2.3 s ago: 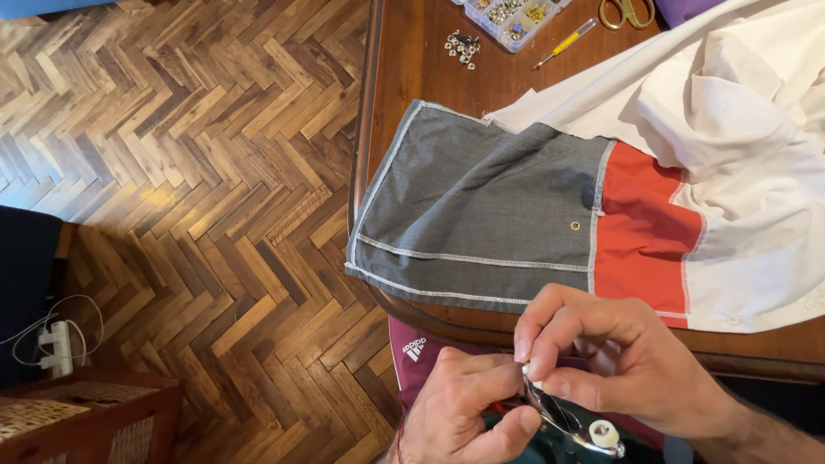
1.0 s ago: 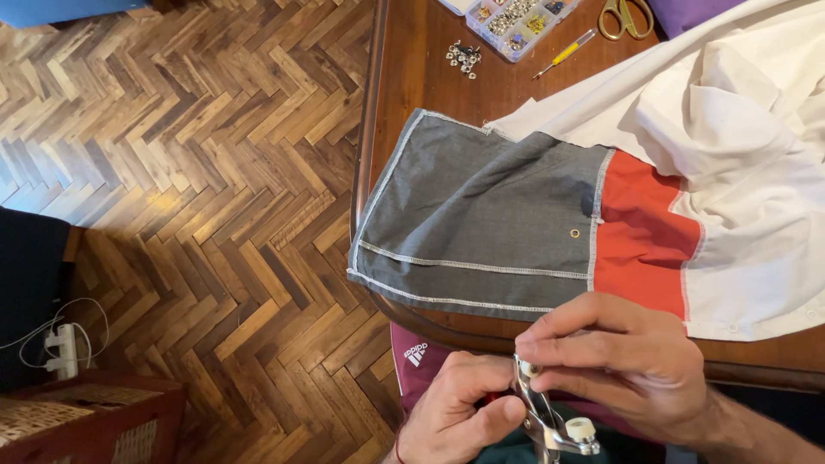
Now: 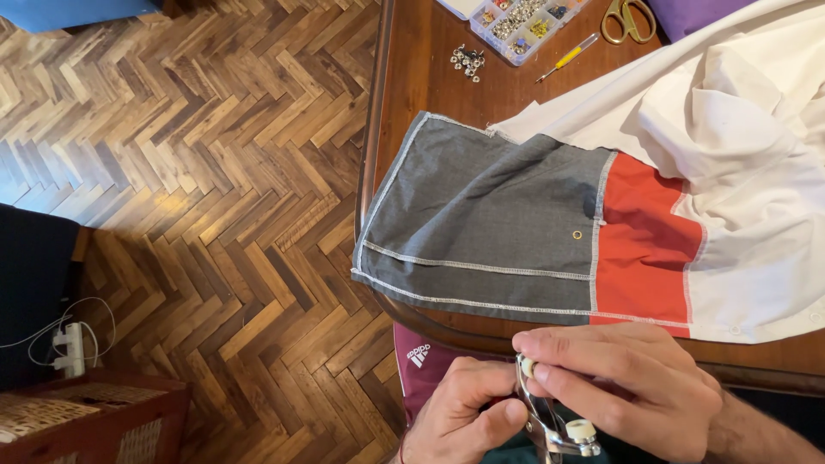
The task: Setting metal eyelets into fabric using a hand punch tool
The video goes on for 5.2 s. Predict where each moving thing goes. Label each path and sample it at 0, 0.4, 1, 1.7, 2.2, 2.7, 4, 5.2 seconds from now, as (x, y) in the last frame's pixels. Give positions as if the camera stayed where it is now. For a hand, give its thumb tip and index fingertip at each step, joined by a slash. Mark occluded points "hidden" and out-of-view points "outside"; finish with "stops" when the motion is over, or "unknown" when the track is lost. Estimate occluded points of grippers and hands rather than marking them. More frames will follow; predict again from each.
red-handled metal punch pliers: (552, 437) (553, 439) (534, 445) (527, 449) (523, 444) (515, 396) (493, 438) (528, 426)
small silver snap eyelet: (532, 369) (536, 369) (534, 378) (533, 390) (522, 382) (478, 352) (455, 373) (523, 383)
left hand: (524, 403)/(540, 417) (528, 406)/(539, 420) (515, 413)/(538, 430) (509, 423)/(534, 442) (505, 413)/(527, 436) (480, 383)/(496, 382) (461, 419)/(495, 421) (508, 405)/(522, 418)
right hand: (559, 397)/(540, 375) (539, 390)/(548, 369) (535, 400)/(528, 365) (536, 407)/(529, 381) (576, 369)/(562, 308) (590, 247)/(579, 228) (585, 254)/(573, 238) (553, 408)/(533, 392)

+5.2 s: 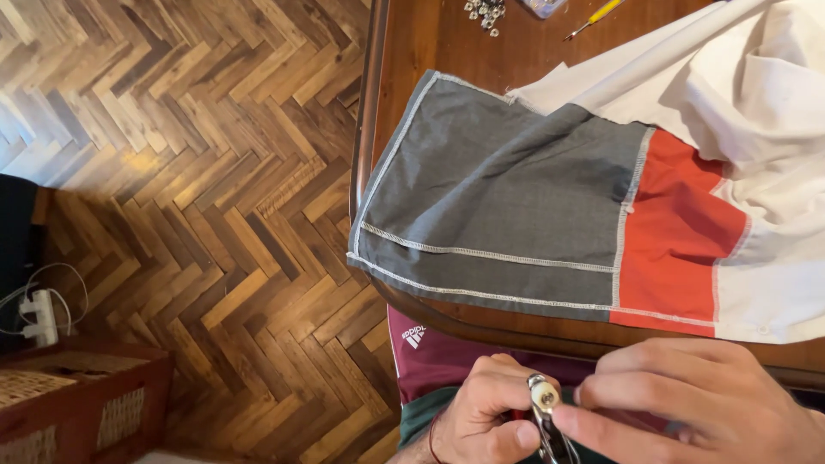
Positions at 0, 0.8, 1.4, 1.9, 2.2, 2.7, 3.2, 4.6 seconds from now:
red-handled metal punch pliers: (554, 447) (545, 435) (571, 429) (577, 427) (563, 433) (564, 435) (565, 433) (580, 429)
small brass eyelet ring: hidden (540, 256) (556, 249) stops
small silver snap eyelet: (548, 398) (539, 383) (568, 387) (556, 377) (549, 370) stops
left hand: (537, 430)/(542, 430) (524, 413)/(554, 433) (557, 416)/(560, 406) (554, 413)/(542, 407) (540, 406)/(528, 406) (542, 411)/(544, 413) (543, 412)/(561, 410) (551, 400)/(531, 401)
right hand: (582, 427)/(562, 412) (556, 268)/(548, 251) (564, 389)/(545, 387) (564, 380)/(558, 383) (560, 392)/(543, 354) (553, 382)/(552, 368) (558, 380)/(563, 371) (590, 352)/(541, 324)

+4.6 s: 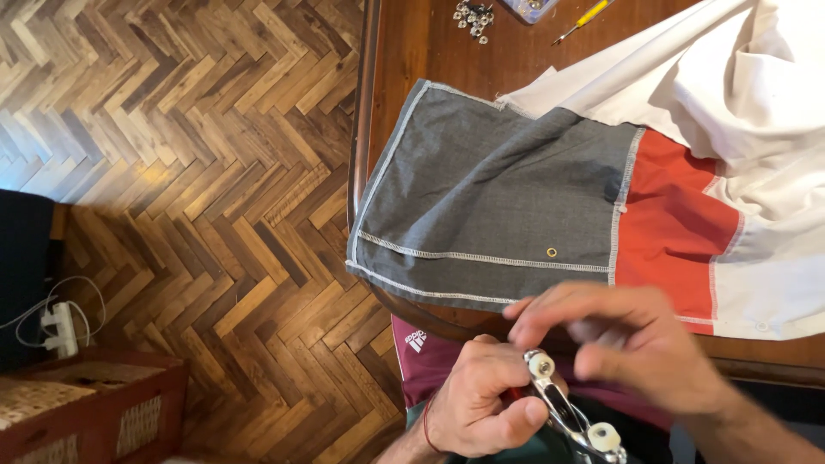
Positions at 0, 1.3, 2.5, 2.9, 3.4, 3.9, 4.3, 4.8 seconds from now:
red-handled metal punch pliers: (574, 430) (478, 317) (560, 341) (561, 339) (553, 341) (556, 335) stops
small brass eyelet ring: (552, 251) (552, 251) (604, 317) (605, 320) (608, 325) (607, 327) (605, 323) (595, 319)
left hand: (543, 402)/(526, 403) (473, 324)/(470, 300) (551, 335)/(561, 336) (551, 338)/(553, 333) (548, 340)/(560, 348) (551, 353)/(555, 338) (559, 367)/(553, 332) (529, 354)/(544, 329)
right hand: (580, 355)/(534, 327) (557, 268)/(550, 241) (606, 328)/(611, 324) (591, 323)/(599, 314) (596, 331)/(600, 304) (598, 331)/(598, 300) (599, 327)/(595, 301) (594, 335)/(593, 288)

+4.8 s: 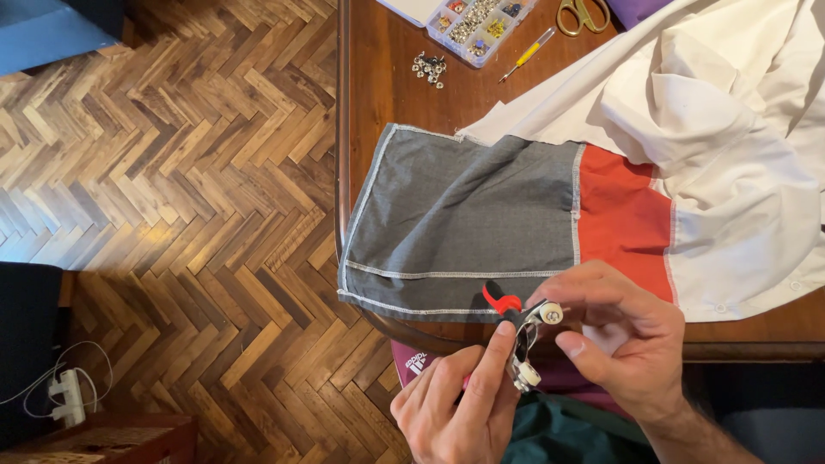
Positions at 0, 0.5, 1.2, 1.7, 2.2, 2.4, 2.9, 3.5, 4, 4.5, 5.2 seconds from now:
red-handled metal punch pliers: (518, 333) (553, 366) (682, 426) (653, 417) (653, 405) (658, 401) (665, 373) (663, 376) (646, 387) (647, 396) (655, 402)
white, red and grey shirt: (624, 227) (624, 227) (624, 227) (636, 230) (641, 230) (637, 231) (648, 224) (671, 212) (672, 206) (655, 203) (635, 201)
left hand: (497, 351)/(507, 328) (533, 381)/(552, 346) (563, 336)/(560, 322) (572, 320)/(581, 310) (563, 289)/(572, 296) (570, 288)/(584, 281) (597, 295)/(617, 294) (636, 310)/(640, 309) (642, 325)/(642, 322) (639, 327)/(638, 327) (628, 332)/(626, 330)
right hand: (560, 332)/(552, 289) (667, 440)/(529, 326) outside/(634, 435) (636, 447)/(634, 416) (663, 459)/(615, 385) (683, 449)/(612, 383) (666, 415)/(625, 363) (657, 399)/(638, 391) (621, 407)/(633, 395) (617, 415)/(625, 400) (623, 421)/(633, 432)

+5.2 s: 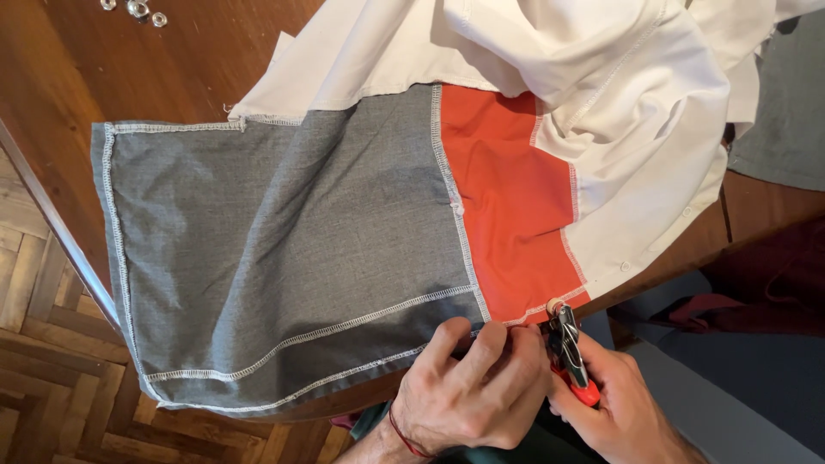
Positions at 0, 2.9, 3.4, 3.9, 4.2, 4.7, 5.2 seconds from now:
red-handled metal punch pliers: (566, 343) (562, 328) (575, 351) (585, 350) (581, 360) (610, 382) (750, 303)
white, red and grey shirt: (512, 206) (509, 204) (520, 216) (535, 217) (581, 253) (556, 223) (577, 235)
left hand: (535, 359)/(531, 338) (551, 358)/(553, 341) unknown
right hand: (541, 375)/(552, 380) (537, 359)/(558, 364) (554, 381)/(540, 378) (588, 386)/(534, 359) (592, 395)/(537, 378) (635, 425)/(555, 376) (733, 345)/(656, 260)

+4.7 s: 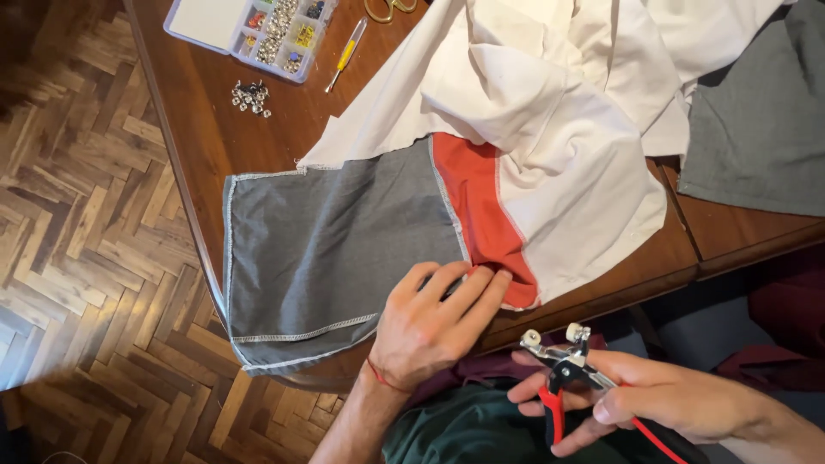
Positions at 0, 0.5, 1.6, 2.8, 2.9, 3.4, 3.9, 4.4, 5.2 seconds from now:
red-handled metal punch pliers: (567, 366) (689, 299) (548, 173) stops
left hand: (491, 286)/(502, 274) (502, 301)/(513, 293) (517, 305)/(517, 294) (529, 298)/(515, 293) (527, 296)/(515, 294) (520, 298)/(512, 296) (523, 293)/(518, 302) (522, 290)/(520, 301) (515, 283)/(510, 297)
right hand: (586, 403)/(528, 367) (676, 335)/(616, 268) (541, 291)/(538, 301) (533, 298)/(536, 302) (530, 299)/(535, 302) (536, 301)/(532, 294) (531, 298)/(535, 296) (534, 298)/(534, 298) (539, 297)/(539, 300)

